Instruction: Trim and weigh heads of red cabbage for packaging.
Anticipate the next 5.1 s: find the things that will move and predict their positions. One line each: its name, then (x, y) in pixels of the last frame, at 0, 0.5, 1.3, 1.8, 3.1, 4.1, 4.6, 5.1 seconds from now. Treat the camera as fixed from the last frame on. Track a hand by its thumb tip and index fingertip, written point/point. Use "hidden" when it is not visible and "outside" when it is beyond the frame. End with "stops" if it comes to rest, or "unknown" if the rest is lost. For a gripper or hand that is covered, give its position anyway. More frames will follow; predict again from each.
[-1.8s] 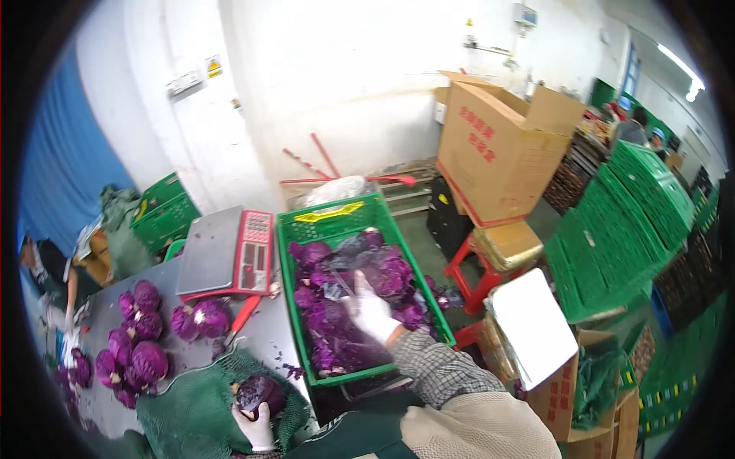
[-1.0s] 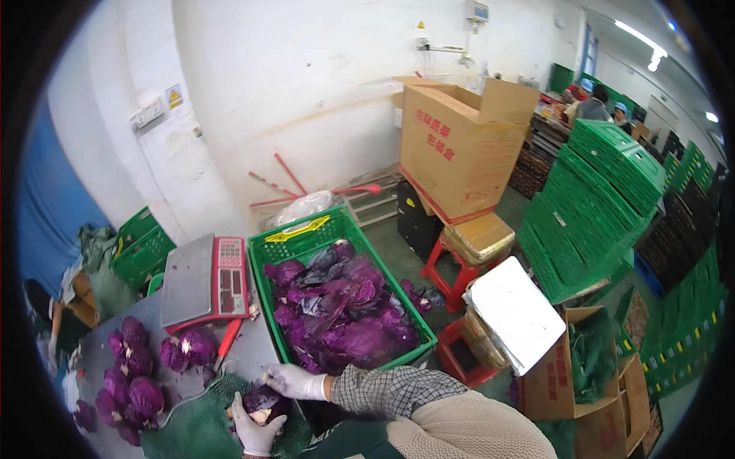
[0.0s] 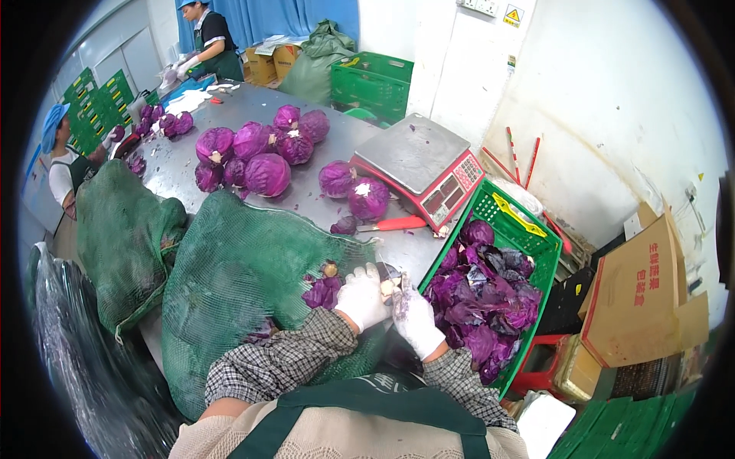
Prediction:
red cabbage head: (382, 285) (356, 299) (369, 296) (375, 305) (362, 297) (356, 308) (359, 302) (340, 311)
curved knife with wooden handle: (401, 287) (494, 290) (395, 285) (397, 296) (394, 290) (379, 299) (383, 284) (391, 300)
left hand: (393, 303)/(365, 267) (361, 327)/(335, 281) (368, 325)/(350, 275) (359, 329)/(367, 274) (369, 324)/(351, 264) (373, 334)/(332, 283) (373, 326)/(334, 283) (343, 314)/(322, 289)
right hand: (393, 293)/(406, 272) (482, 289)/(481, 285) (395, 288)/(395, 287) (391, 310)/(393, 286) (388, 312)/(387, 296) (379, 315)/(384, 300) (387, 292)/(378, 295) (393, 307)/(387, 312)

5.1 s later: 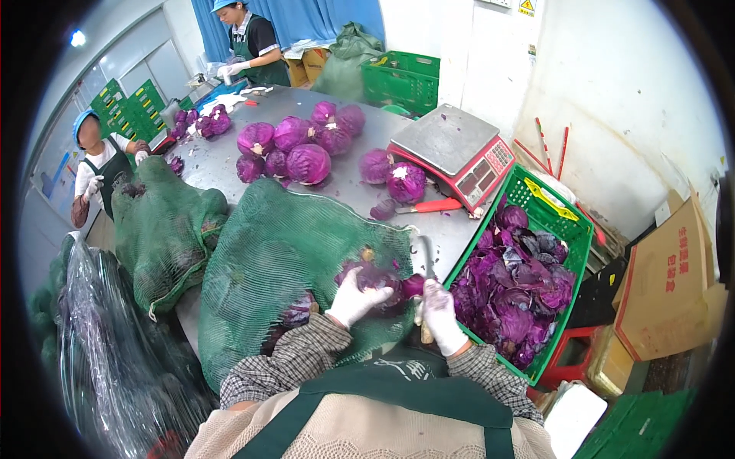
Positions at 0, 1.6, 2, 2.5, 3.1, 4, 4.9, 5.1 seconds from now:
red cabbage head: (379, 289) (395, 280) (384, 269) (379, 255) (358, 255) (353, 265) (348, 269) (344, 268)
curved knife with wooden handle: (430, 275) (405, 258) (443, 292) (441, 271) (401, 260) stops
left hand: (382, 291)/(362, 269) (393, 260)/(383, 266) (368, 246)/(377, 256) (384, 275)/(357, 234) (360, 271)/(338, 235) (353, 285)/(328, 247) (348, 288)/(325, 254) (344, 284)/(324, 254)
right hand: (431, 283)/(426, 289) (405, 288)/(411, 273) (453, 297)/(457, 294) (441, 271)/(448, 251) (497, 397)/(499, 381) (485, 365)/(487, 365) (418, 337)/(419, 338) (458, 277)/(454, 276)

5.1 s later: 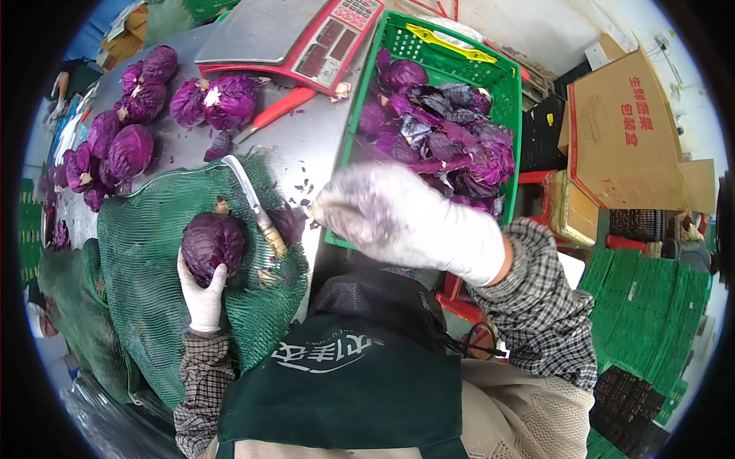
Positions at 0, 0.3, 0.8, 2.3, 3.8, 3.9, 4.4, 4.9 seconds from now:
right hand: (322, 225)/(317, 224) (266, 223)/(276, 213) (385, 237)/(380, 235) (421, 290)/(407, 285) (419, 292)/(404, 285) (418, 292)/(405, 285) (418, 289)/(417, 298) (418, 286)/(413, 296)

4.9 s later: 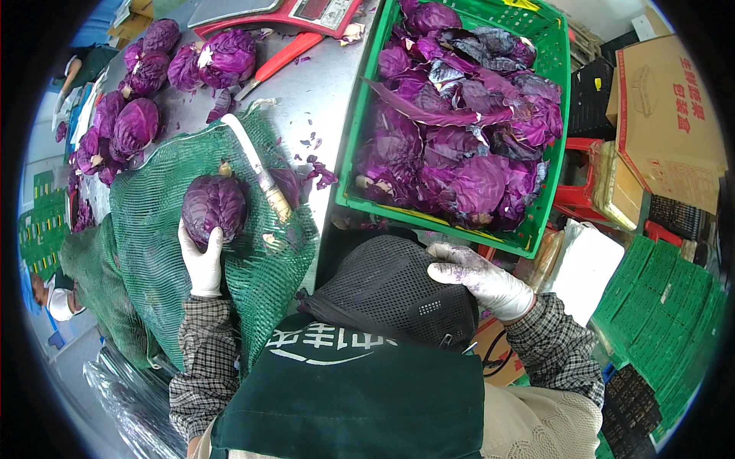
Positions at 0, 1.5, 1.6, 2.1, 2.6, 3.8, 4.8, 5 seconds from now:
red cabbage head: hidden (215, 208) (214, 210) (213, 207) (219, 198) (230, 196) (283, 168) (280, 168)
curved knife with wooden handle: (260, 171) (260, 171) (260, 171) (260, 171) (260, 171) (262, 161) (290, 153) (281, 163)
right hand: (434, 264)/(430, 273) (434, 260)/(423, 264) (431, 251)/(419, 249) (433, 256)/(437, 257) (334, 233)/(346, 223) (281, 191)/(289, 178) (316, 181)/(321, 175) (311, 181)/(308, 154)

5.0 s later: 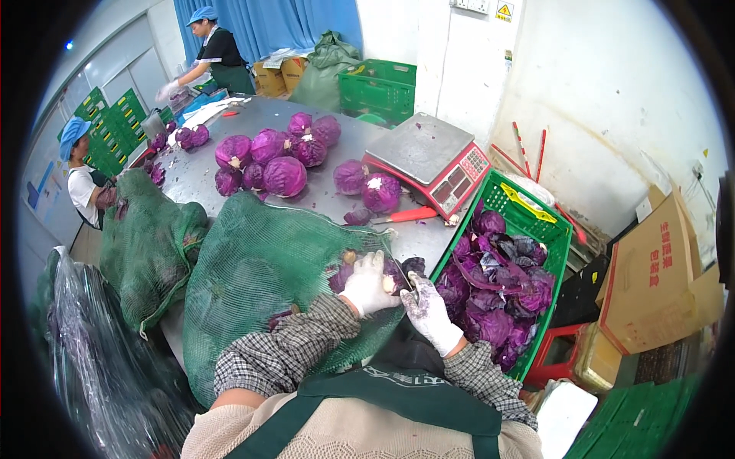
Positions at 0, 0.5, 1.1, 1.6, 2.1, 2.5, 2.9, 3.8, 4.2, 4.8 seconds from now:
red cabbage head: (386, 277) (393, 281) (382, 277) (380, 273) (371, 282) (370, 287) (382, 289) (376, 289) (357, 281) (360, 280)
curved knife with wooden handle: (401, 272) (407, 264) (409, 266) (381, 270) (455, 253) (412, 263) (401, 258) (402, 261) (425, 277) (374, 272)
left hand: (399, 299)/(376, 251) (406, 302)/(378, 255) (388, 298)/(368, 260) (396, 293)/(386, 269) (382, 304)/(363, 264) (371, 316)/(348, 266) (386, 315)/(369, 265) (376, 317)/(360, 263) (362, 310)/(346, 250) (369, 310)/(342, 251)
right hand: (406, 292)/(412, 276) (410, 279)/(412, 272) (413, 278)/(416, 260) (396, 285)/(395, 276) (458, 267)/(459, 261) (410, 282)/(415, 281) (395, 282)/(402, 263) (400, 274)/(401, 268) (427, 276)/(430, 272) (371, 287)/(375, 281)

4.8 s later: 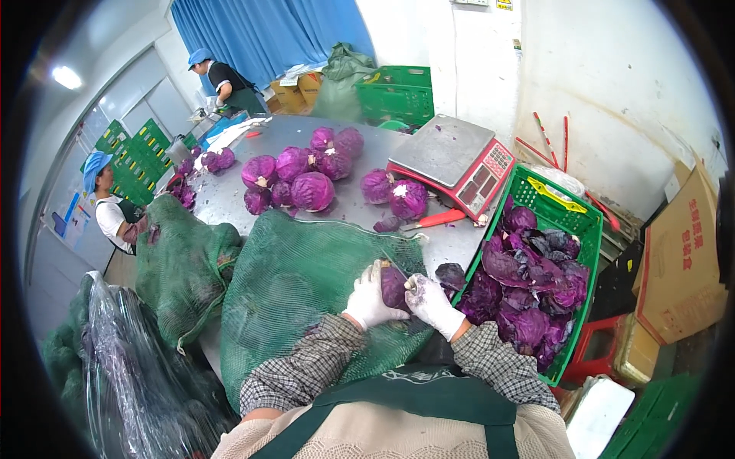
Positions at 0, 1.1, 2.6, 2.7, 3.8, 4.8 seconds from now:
red cabbage head: (392, 288) (382, 265) (411, 284) (414, 283) (365, 305) (384, 291)
curved knife with wooden handle: (404, 279) (450, 243) (415, 265) (419, 265) (486, 274) (421, 294)
left hand: (402, 317)/(372, 261) (338, 253)/(394, 253) (428, 299)/(394, 261) (429, 298)/(396, 260) (356, 302)/(369, 285) (359, 301)/(382, 263)
right hand: (403, 293)/(407, 287) (441, 272)/(443, 255) (423, 281)/(422, 281) (424, 281)/(423, 280) (494, 256)/(492, 264) (427, 306)/(428, 290)

